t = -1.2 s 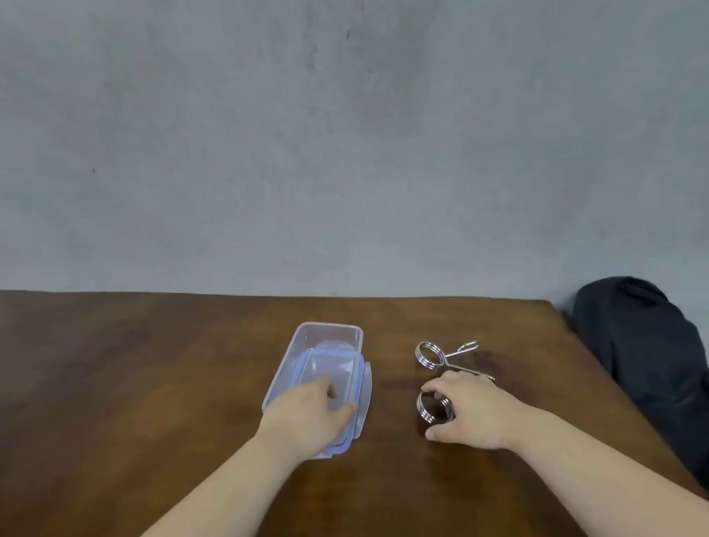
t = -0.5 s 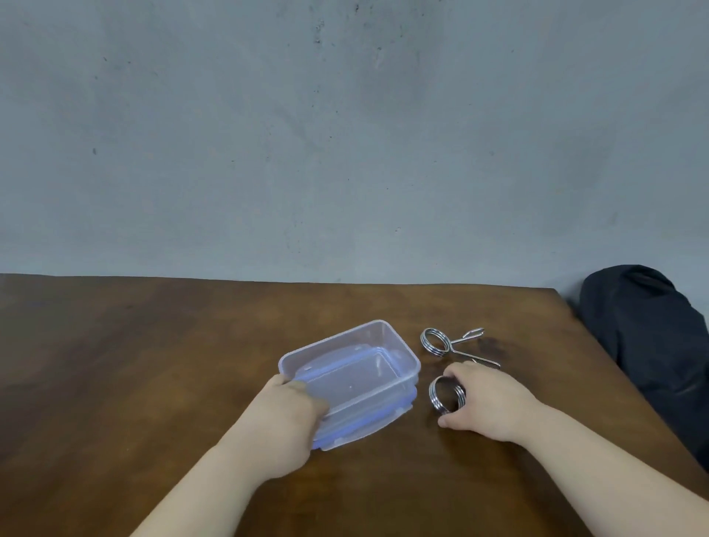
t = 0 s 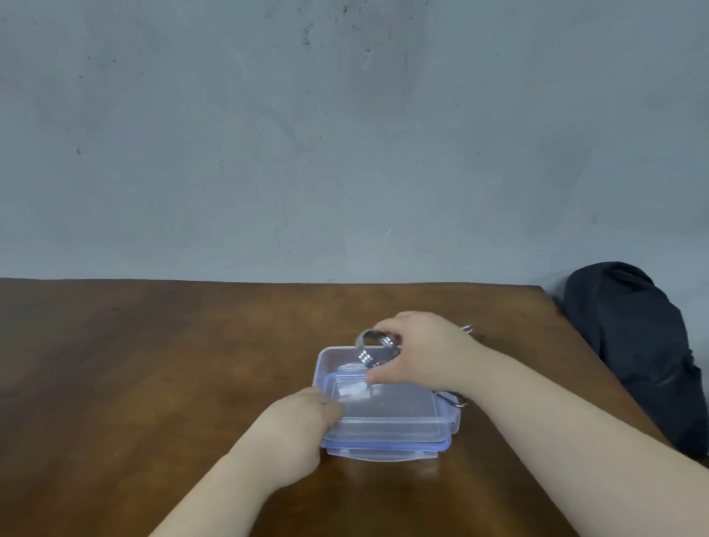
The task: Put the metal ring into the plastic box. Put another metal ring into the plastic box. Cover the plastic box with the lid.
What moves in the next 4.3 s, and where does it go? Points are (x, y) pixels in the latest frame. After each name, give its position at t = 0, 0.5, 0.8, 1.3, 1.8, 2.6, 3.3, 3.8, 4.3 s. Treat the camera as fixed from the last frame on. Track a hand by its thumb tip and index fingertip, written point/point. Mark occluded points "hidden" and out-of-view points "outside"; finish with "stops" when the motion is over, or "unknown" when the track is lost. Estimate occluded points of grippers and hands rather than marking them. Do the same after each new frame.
clear plastic box: (385, 399) (394, 404) (392, 405) (397, 402) (400, 400) (394, 400) (399, 393) (423, 362) (423, 384)
clear lid with blue rim: (387, 415) (392, 424) (392, 424) (392, 424) (392, 424) (392, 424) (393, 428) (410, 459) (399, 408)
metal spring ring with handles: (387, 354) (360, 399) (366, 397) stops
metal spring ring with handles: (439, 343) (439, 343) (439, 343) (433, 341) (441, 299) (391, 396) (423, 369) stops
left hand: (310, 431)/(335, 424) (342, 449)/(344, 387) (356, 450)/(337, 367) (361, 449)/(357, 381) (365, 446)/(360, 382) (364, 445)/(358, 383) (370, 474)/(354, 379) (345, 430)/(344, 440) (345, 346)/(344, 364)
right hand: (363, 378)/(378, 354) (350, 416)/(360, 397) (355, 388)/(356, 374) (422, 355)/(421, 316) (415, 309)/(420, 291) (375, 415)/(375, 379) (408, 421)/(426, 429) (425, 392)/(445, 397) (470, 343)/(450, 360)

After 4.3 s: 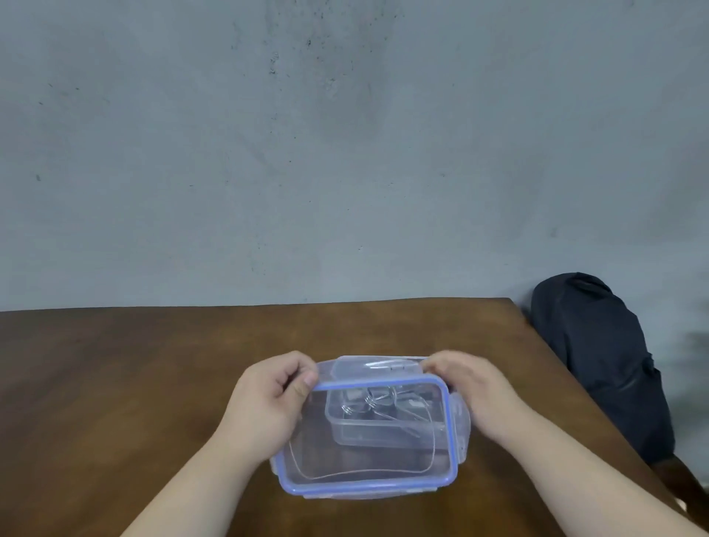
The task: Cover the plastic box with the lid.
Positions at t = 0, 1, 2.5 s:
clear lid with blue rim: (369, 431) (394, 389) (395, 394)
left hand: (312, 371)/(311, 390) (336, 359)/(339, 361) (374, 441)/(376, 353)
right hand: (437, 361)/(418, 379) (442, 354)/(442, 365) (429, 439)/(394, 353)

